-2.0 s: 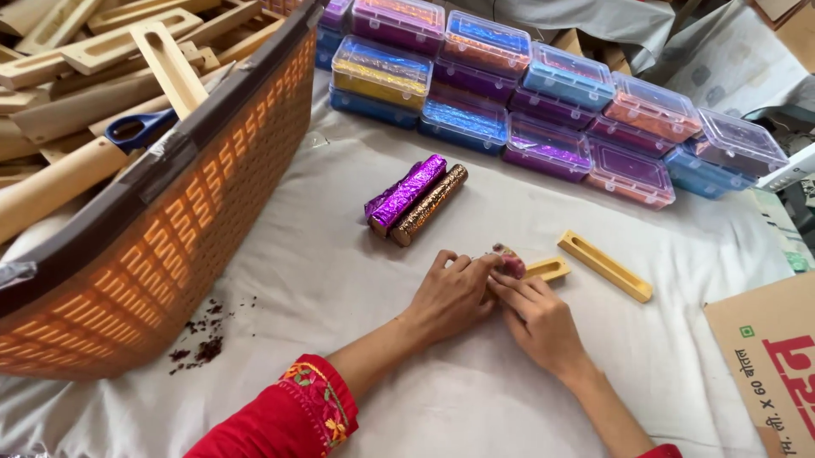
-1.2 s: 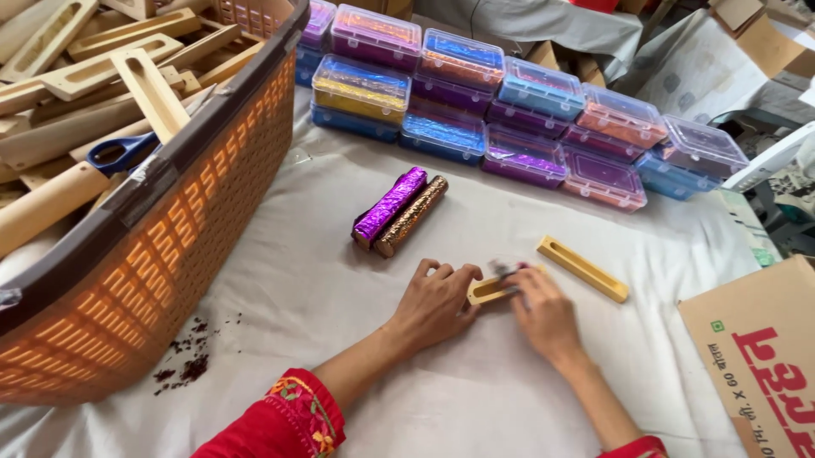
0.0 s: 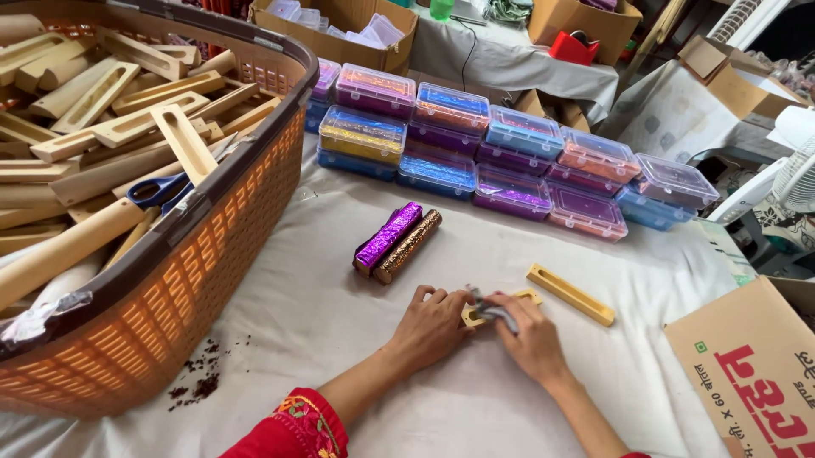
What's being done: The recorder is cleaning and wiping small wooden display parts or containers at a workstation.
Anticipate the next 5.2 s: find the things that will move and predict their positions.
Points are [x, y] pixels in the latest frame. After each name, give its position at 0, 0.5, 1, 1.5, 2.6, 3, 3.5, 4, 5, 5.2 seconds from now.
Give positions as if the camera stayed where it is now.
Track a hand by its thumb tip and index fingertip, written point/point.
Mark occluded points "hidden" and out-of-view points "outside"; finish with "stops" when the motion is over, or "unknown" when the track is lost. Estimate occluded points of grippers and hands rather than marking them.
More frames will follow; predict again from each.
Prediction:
floral cloth rag: [494, 312] [516, 299] [519, 298] [515, 298] [477, 307] [484, 307] [486, 300] [486, 306] [495, 299] [529, 290]
right hand: [497, 321]/[490, 300] [518, 313]/[508, 299] [520, 312]/[512, 298] [516, 316]/[507, 299] [495, 328]/[485, 307] [500, 323]/[491, 306] [501, 325]/[485, 297] [494, 327]/[479, 301] [509, 329]/[488, 301] [528, 321]/[512, 297]

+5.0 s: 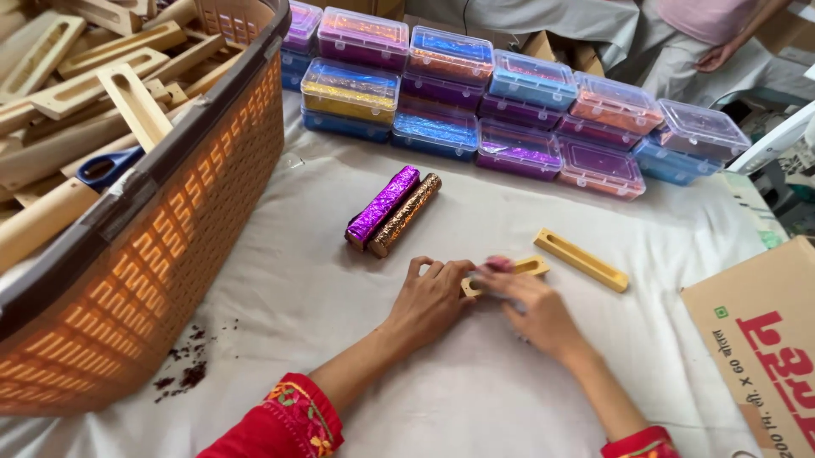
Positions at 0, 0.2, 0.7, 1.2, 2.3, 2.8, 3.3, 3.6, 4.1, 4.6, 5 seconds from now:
floral cloth rag: [495, 272] [531, 261] [527, 258] [523, 269] [496, 269] [530, 268] [536, 274] [506, 273] [524, 275] [535, 268] [511, 270]
left hand: [473, 299]/[468, 268] [473, 302]/[468, 267] [468, 299]/[461, 267] [472, 295]/[460, 266] [467, 294]/[452, 274] [470, 295]/[453, 277] [471, 295]/[454, 276] [472, 294]/[455, 276] [472, 295]/[458, 276] [458, 293]/[457, 282] [464, 292]/[462, 275]
right hand: [510, 303]/[487, 275] [530, 293]/[513, 269] [525, 286]/[509, 263] [522, 296]/[507, 270] [514, 300]/[496, 272] [529, 297]/[512, 272] [538, 291]/[521, 269] [521, 300]/[506, 278] [525, 292]/[514, 273] [531, 290]/[519, 266] [518, 294]/[503, 267]

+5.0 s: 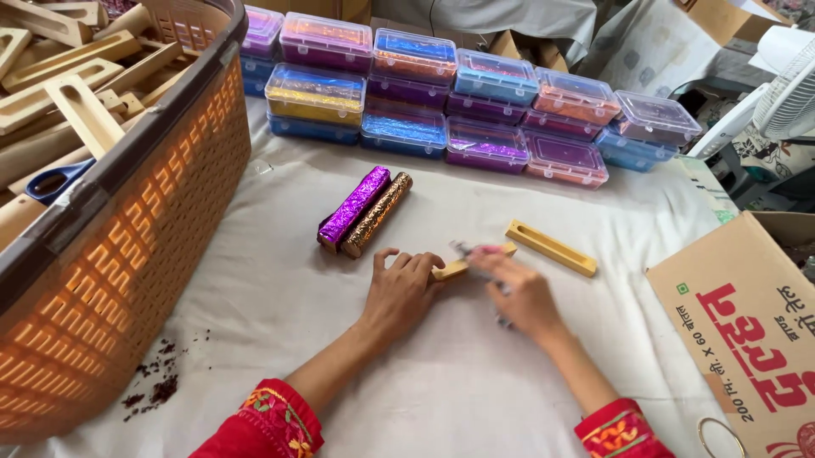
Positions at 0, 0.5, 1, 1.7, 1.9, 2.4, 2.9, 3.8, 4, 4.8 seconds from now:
floral cloth rag: [485, 258] [502, 252] [513, 248] [497, 258] [487, 257] [511, 256] [508, 264] [517, 271] [455, 272] [491, 258]
right hand: [493, 281]/[477, 256] [504, 277]/[488, 252] [511, 274]/[497, 246] [500, 277]/[486, 257] [498, 285]/[482, 263] [506, 275]/[495, 261] [498, 273]/[486, 250] [510, 276]/[497, 262] [480, 292]/[465, 276] [495, 281]/[481, 263]

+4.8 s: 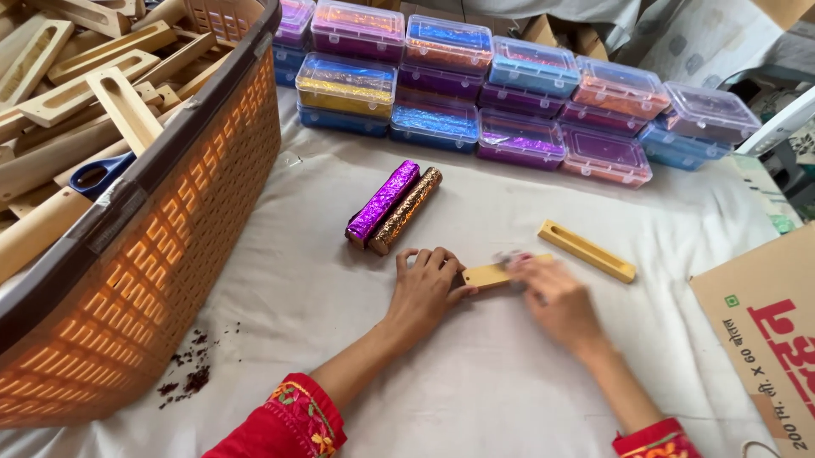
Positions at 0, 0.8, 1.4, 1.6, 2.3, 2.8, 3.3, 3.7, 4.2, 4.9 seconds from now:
floral cloth rag: [520, 265] [543, 265] [540, 267] [480, 274] [539, 266] [533, 266] [533, 266] [526, 268] [524, 267] [491, 272]
left hand: [476, 291]/[459, 270] [466, 285]/[466, 262] [466, 284]/[472, 258] [471, 287]/[460, 271] [473, 290]/[467, 279] [475, 292]/[470, 260] [477, 292]/[474, 262] stops
right hand: [524, 289]/[509, 270] [543, 278]/[527, 260] [543, 280]/[529, 260] [506, 297]/[487, 278] [543, 280]/[531, 265] [539, 280]/[528, 264] [541, 282]/[529, 267] [535, 281]/[523, 268] [534, 281]/[522, 270] [514, 291]/[495, 279]

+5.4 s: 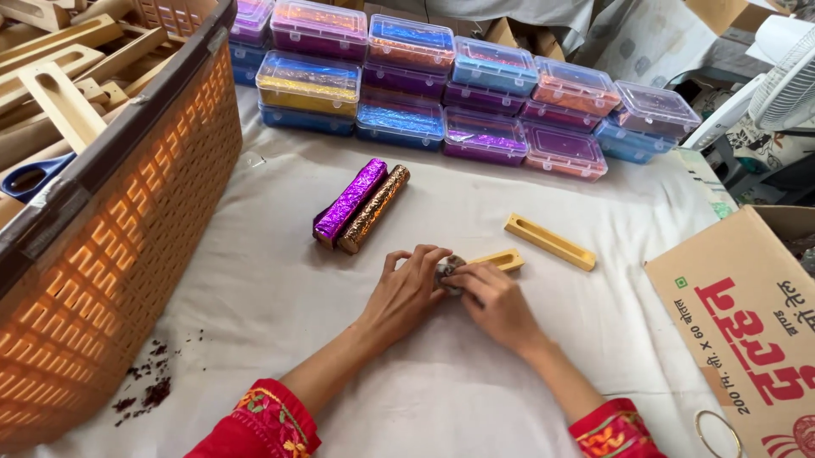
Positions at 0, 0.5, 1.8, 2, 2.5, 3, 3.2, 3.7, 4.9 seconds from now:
slotted wooden block: [481, 267] [479, 266] [482, 270] [469, 271] [479, 274] [479, 271] [488, 268] [482, 273] [504, 283]
slotted wooden block: [550, 242] [550, 242] [550, 242] [550, 242] [550, 242] [550, 242] [550, 242] [550, 242] [555, 223]
floral cloth rag: [451, 271] [457, 268] [449, 272] [487, 260] [476, 267] [479, 263] [453, 267] [576, 254] [621, 291]
left hand: [448, 289]/[444, 251] [446, 289]/[442, 254] [448, 287]/[435, 257] [446, 291]/[431, 264] [449, 291]/[432, 270] [451, 287]/[434, 268] [448, 286]/[431, 267] [445, 282]/[432, 263] outside
right hand: [469, 293]/[457, 278] [478, 286]/[463, 271] [469, 291]/[452, 267] [491, 277]/[485, 261] [477, 284]/[469, 272] [485, 282]/[475, 271] [477, 286]/[462, 274] [580, 248]/[571, 251] [548, 240]/[562, 213]

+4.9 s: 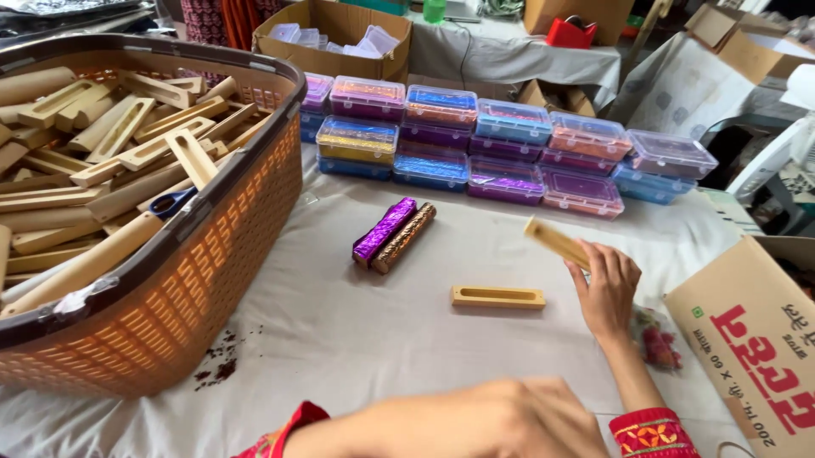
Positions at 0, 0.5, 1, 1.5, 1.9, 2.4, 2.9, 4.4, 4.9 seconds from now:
slotted wooden block: [569, 249] [502, 266] [524, 292] [518, 291] [515, 289] [506, 288] [503, 291] [493, 283] [499, 288]
left hand: outside [481, 262]/[486, 242] [487, 294]/[487, 283] [471, 296]/[486, 271] [469, 300]/[487, 254] [462, 296]/[479, 252] [451, 296]/[462, 274] [536, 330]/[538, 272] [575, 452]/[596, 390]
right hand: [566, 266]/[579, 241] [526, 268]/[522, 261] [541, 276]/[540, 276] [534, 307]/[535, 268] [537, 311]/[535, 281] [531, 307]/[529, 276] [524, 309]/[523, 274] [589, 253]/[595, 234] unknown

